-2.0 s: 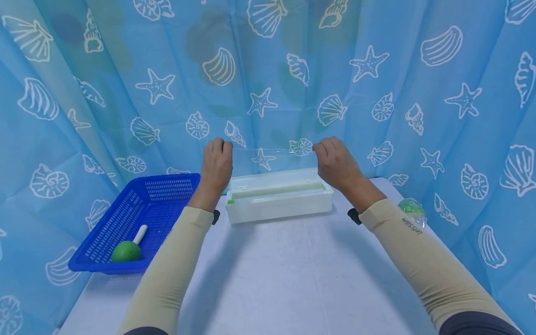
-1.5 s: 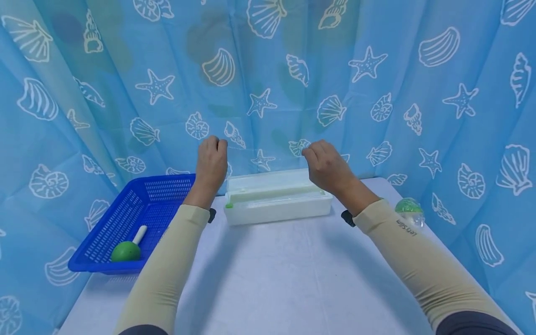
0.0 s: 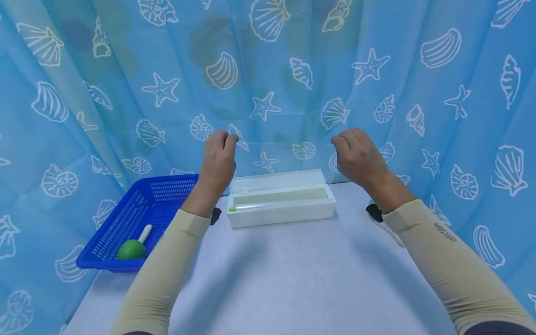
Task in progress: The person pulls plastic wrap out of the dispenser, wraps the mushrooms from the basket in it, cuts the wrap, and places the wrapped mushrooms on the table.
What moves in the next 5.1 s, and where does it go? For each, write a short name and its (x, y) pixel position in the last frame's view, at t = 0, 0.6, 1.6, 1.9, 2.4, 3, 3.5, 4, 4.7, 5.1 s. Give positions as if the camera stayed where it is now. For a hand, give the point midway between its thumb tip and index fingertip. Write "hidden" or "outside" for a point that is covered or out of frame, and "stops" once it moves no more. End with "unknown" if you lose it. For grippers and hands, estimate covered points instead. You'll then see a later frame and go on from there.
clear plastic wrap sheet: (283, 169) (281, 165) (279, 169) (280, 193) (285, 235) (283, 258) stops
left hand: (239, 143) (232, 134) (227, 147) (228, 182) (238, 259) (254, 317) (253, 319) (250, 327) (238, 232) (227, 216)
right hand: (338, 142) (336, 132) (336, 136) (341, 176) (348, 254) (340, 306) (336, 311) (337, 315) (332, 225) (336, 201)

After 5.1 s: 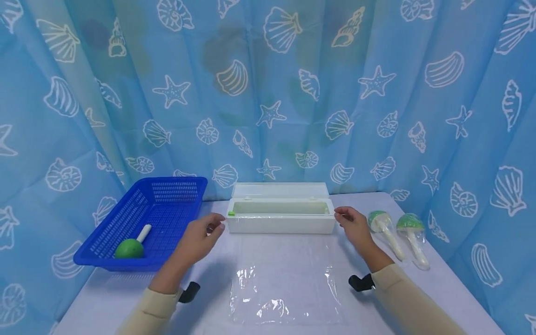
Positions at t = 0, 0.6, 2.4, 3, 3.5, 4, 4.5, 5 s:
green-capped toy mushroom: (134, 244) (134, 244) hidden (181, 201) (217, 210) (254, 233) (282, 259) (288, 279)
left hand: (230, 219) (172, 193) unknown

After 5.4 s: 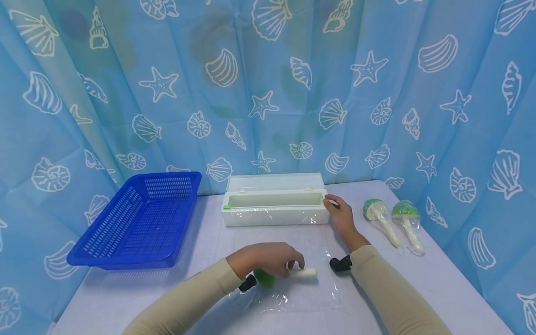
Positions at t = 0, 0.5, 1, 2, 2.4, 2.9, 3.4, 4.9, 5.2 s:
left hand: (298, 269) (297, 272) (296, 271) (297, 272) (297, 271) (293, 261) (244, 268) (241, 294) (241, 294)
right hand: (328, 196) (328, 196) (328, 196) (327, 196) (327, 196) (328, 197) (340, 219) (331, 294) (332, 290)

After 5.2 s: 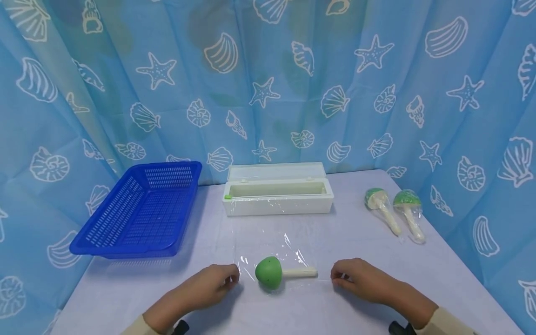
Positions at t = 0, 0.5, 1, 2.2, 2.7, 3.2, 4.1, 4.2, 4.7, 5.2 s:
green-capped toy mushroom: (283, 273) (283, 273) (283, 262) (285, 277) (284, 271) (284, 263) (283, 265) (283, 266) (277, 271) (276, 270)
left hand: (244, 283) (242, 290) (243, 275) (246, 291) (244, 273) (245, 267) (245, 287) (246, 285) (250, 285) (252, 265)
right hand: (333, 279) (334, 278) (331, 268) (329, 286) (324, 262) (322, 263) (327, 281) (326, 282) (328, 281) (329, 264)

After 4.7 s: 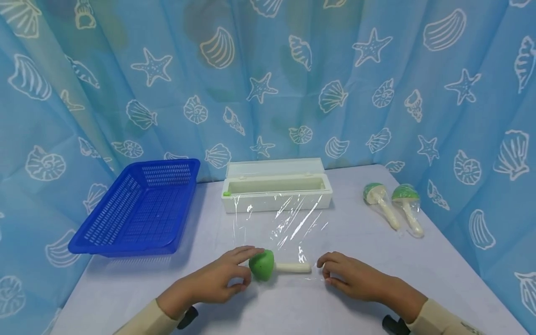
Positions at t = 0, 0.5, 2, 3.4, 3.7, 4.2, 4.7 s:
clear plastic wrap sheet: (281, 240) (282, 239) (282, 233) (280, 225) (280, 225) (280, 222) (279, 215)
green-capped toy mushroom: (277, 267) (276, 266) (279, 256) (276, 241) (276, 240) (276, 236) (276, 222)
left hand: (250, 281) (252, 262) (262, 256) (257, 232) (257, 231) (256, 228) (253, 225)
right hand: (327, 276) (328, 259) (317, 262) (312, 239) (310, 245) (308, 239) (311, 225)

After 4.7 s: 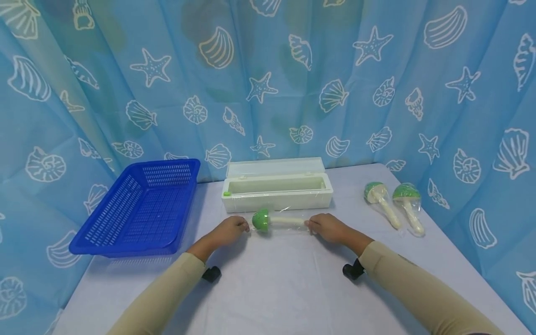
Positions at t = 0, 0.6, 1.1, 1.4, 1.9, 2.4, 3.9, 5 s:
left hand: (253, 225) (250, 220) (252, 222) (252, 222) (247, 217) (249, 219) (231, 199) (240, 194)
right hand: (311, 225) (317, 224) (321, 221) (316, 224) (316, 225) (316, 226) (290, 193) (235, 194)

